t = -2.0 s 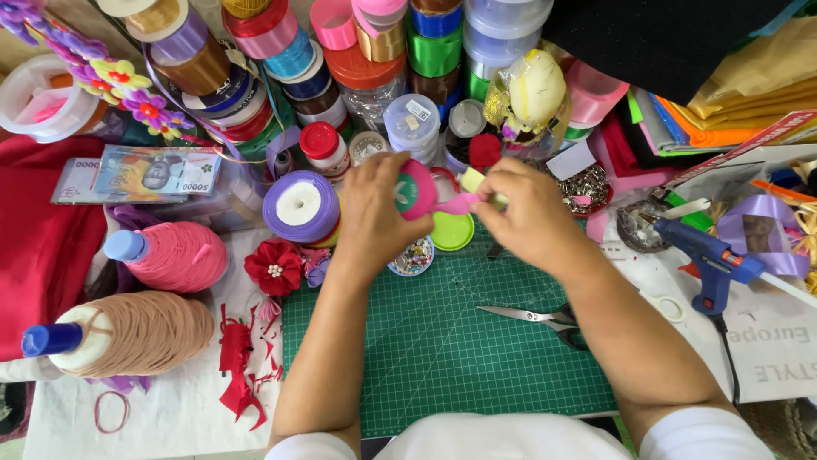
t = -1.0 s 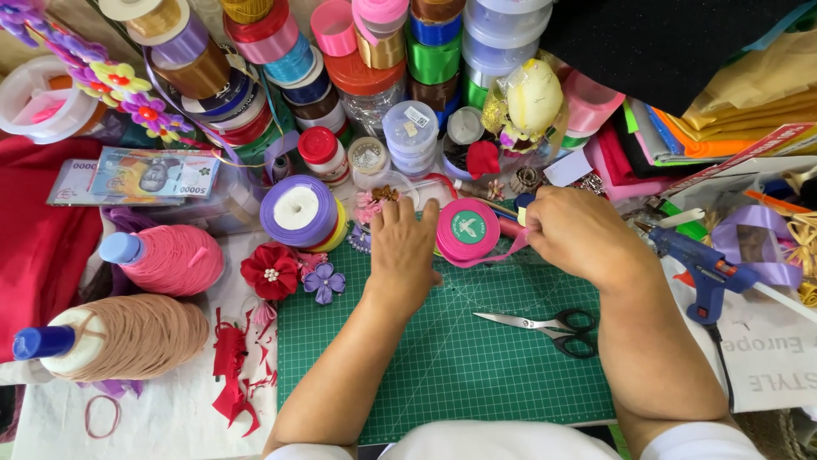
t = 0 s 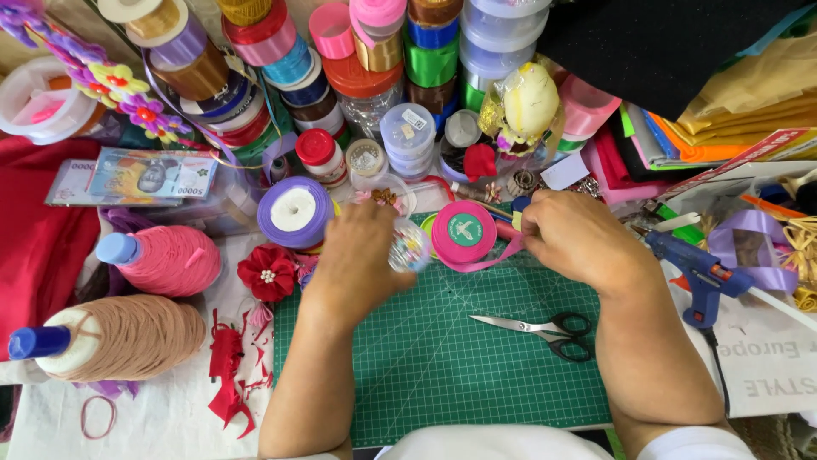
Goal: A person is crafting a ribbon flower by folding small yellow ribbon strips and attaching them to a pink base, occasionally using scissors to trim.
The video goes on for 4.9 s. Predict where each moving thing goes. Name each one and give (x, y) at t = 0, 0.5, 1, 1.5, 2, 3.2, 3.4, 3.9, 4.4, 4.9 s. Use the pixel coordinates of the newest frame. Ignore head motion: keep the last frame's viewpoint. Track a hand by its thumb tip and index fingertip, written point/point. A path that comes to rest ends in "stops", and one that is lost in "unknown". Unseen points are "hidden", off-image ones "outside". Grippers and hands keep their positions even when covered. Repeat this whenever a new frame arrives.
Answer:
small yellow strip: (517, 221) (519, 218) (511, 202) (506, 182) (485, 195) (474, 184) (475, 191) (472, 190) (474, 193) (439, 238)
small round tub of beads: (405, 247) (366, 152) (359, 151) stops
left hand: (412, 275)/(394, 218) (365, 182)/(354, 135) (449, 194)/(430, 144) (480, 234)/(482, 228) (481, 166)/(512, 172) (477, 176)/(482, 157) (482, 182)/(464, 147) (481, 183)/(454, 145) (481, 183)/(446, 138) (447, 223)/(424, 132)
right hand: (529, 241)/(540, 250) (532, 236)/(545, 247) (516, 224)/(529, 233) (499, 206)/(503, 205) (496, 193)/(509, 160) (483, 186)/(485, 197) (484, 189)/(485, 203) (473, 199)/(481, 210) (477, 206)/(481, 205) (578, 353)/(570, 327)

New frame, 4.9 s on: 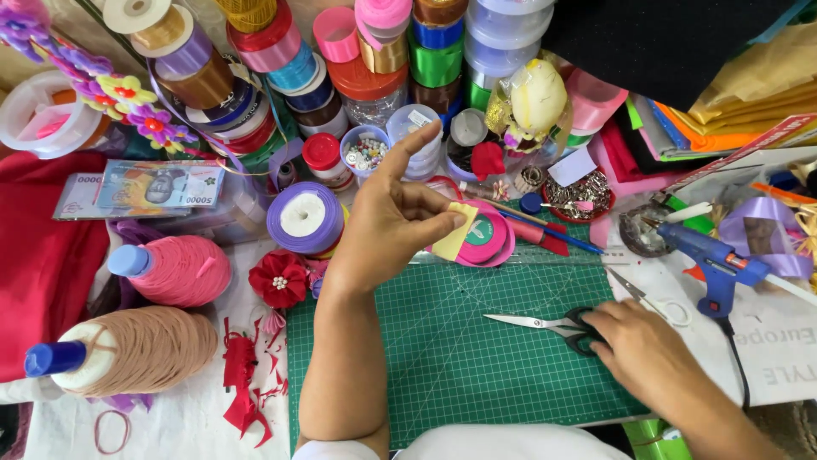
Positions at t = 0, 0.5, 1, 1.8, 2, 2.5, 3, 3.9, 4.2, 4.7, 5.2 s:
small yellow strip: (454, 231) (457, 247) (461, 268) (468, 276) (468, 275) (464, 275) (464, 275) (494, 194) (503, 197) (517, 203) (515, 204)
black-handled scissors: (551, 325) (556, 325) (545, 303) (539, 314) (541, 313) (539, 311) (539, 309) (511, 326) stops
left hand: (463, 216)/(435, 125) (467, 233)/(464, 146) (473, 263)/(484, 165) (480, 271)/(499, 181) (478, 272)/(500, 180) (476, 270)/(498, 183) (477, 271)/(498, 184) (496, 180)/(441, 115) (507, 185)/(455, 122) (519, 191)/(473, 135) (515, 190)/(472, 135)
right hand: (592, 343)/(583, 318) (593, 356)/(597, 332) (560, 348)/(547, 334) (543, 349)/(542, 341) (542, 344)/(546, 341) (543, 336)/(554, 341) (542, 339)/(561, 340) (525, 270)/(523, 250) (510, 225)/(504, 217) (515, 223)/(516, 226) (515, 222)/(518, 227)

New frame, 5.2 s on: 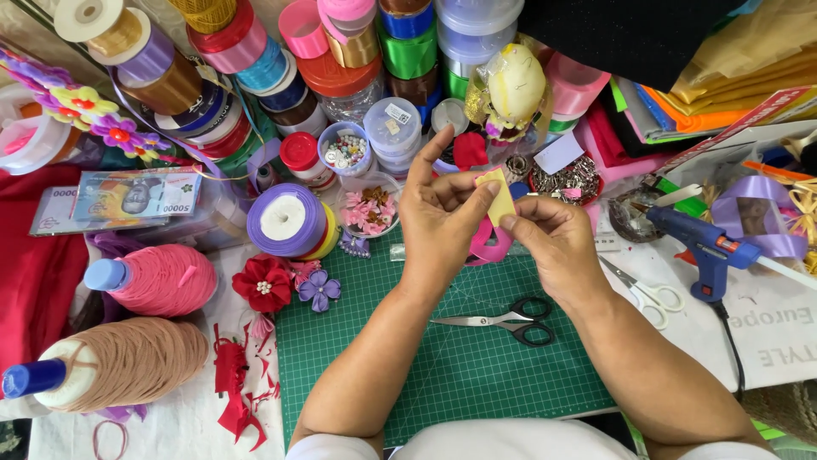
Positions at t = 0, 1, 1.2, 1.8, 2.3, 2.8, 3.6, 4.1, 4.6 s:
small yellow strip: (497, 198) (481, 255) (472, 241) (449, 233) (450, 232) (461, 235) (471, 238) stops
black-handled scissors: (499, 322) (499, 322) (499, 322) (511, 321) (540, 325) (519, 304) (521, 290) stops
left hand: (495, 184)/(449, 129) (481, 251)/(496, 184) (470, 238)/(479, 170) (460, 223)/(453, 141) (460, 220)/(455, 135) (472, 221)/(469, 142) (476, 228)/(479, 149) stops
right hand: (498, 216)/(501, 221) (498, 252)/(493, 251) (524, 262)/(523, 243) (546, 340)/(551, 330) (557, 353)/(564, 349) (520, 345)/(514, 331) (521, 331)/(516, 320) stops

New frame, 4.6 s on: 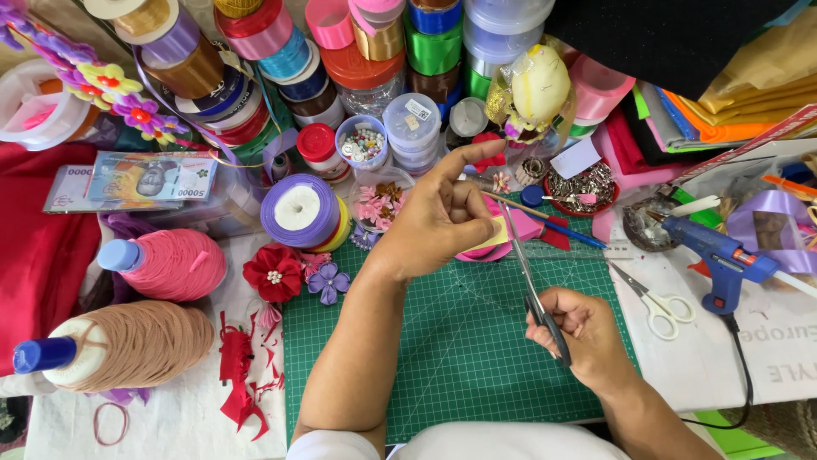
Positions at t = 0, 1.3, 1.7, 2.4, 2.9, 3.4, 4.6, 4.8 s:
small yellow strip: (492, 235) (449, 187) (477, 203) (499, 239) (503, 272) stops
black-handled scissors: (532, 291) (517, 342) stops
short pink ribbon piece: hidden (463, 166) (473, 181) (515, 229) (508, 235) (486, 193) (539, 200) (541, 206)
left hand: (495, 227)/(503, 146) (455, 172)/(441, 130) (484, 196)/(462, 163) (495, 234)/(520, 182) (500, 250)/(512, 226) (500, 207)/(499, 197) (542, 209)/(547, 196) (546, 215)/(550, 200)
right hand: (528, 330)/(529, 326) (551, 362)/(547, 340) (503, 304)/(497, 301) (542, 220)/(561, 226) (556, 215)/(566, 215) (516, 244)/(516, 226) (536, 228)/(532, 230) (537, 231)/(535, 237)

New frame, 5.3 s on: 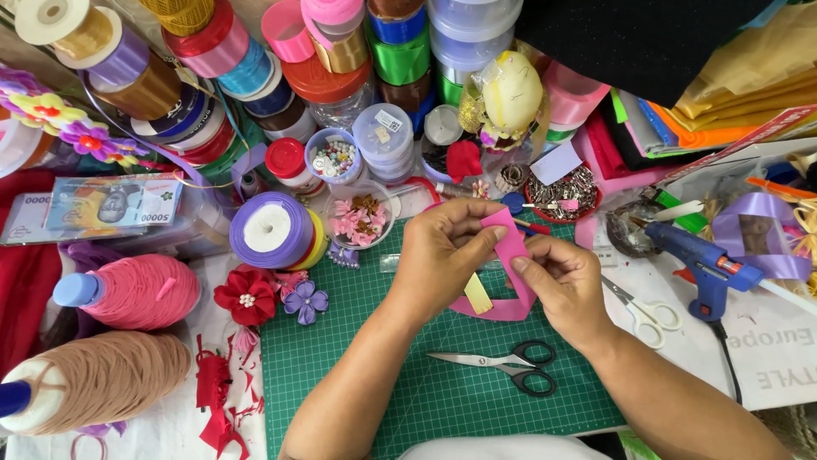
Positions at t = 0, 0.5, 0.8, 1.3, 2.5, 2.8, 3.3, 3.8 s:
small yellow strip: (477, 294) (477, 294) (477, 294) (477, 294) (477, 294) (463, 299) (514, 282) (519, 295)
short pink ribbon piece: (504, 236) (505, 236) (503, 237) (490, 309) (456, 234) (462, 246) (460, 238) hidden
left hand: (501, 233)/(504, 212) (500, 232)/(504, 211) (498, 234)/(501, 210) (490, 301)/(509, 259) (448, 239)/(445, 179) (444, 249)/(454, 188) (456, 248)/(462, 182) (463, 258)/(514, 235)
right hand: (512, 258)/(512, 270) (509, 259)/(511, 273) (509, 260)/(513, 275) (489, 307)/(500, 314) (532, 357)/(527, 331) (492, 298)/(484, 290) (519, 264)/(519, 245) (490, 263)/(498, 252)

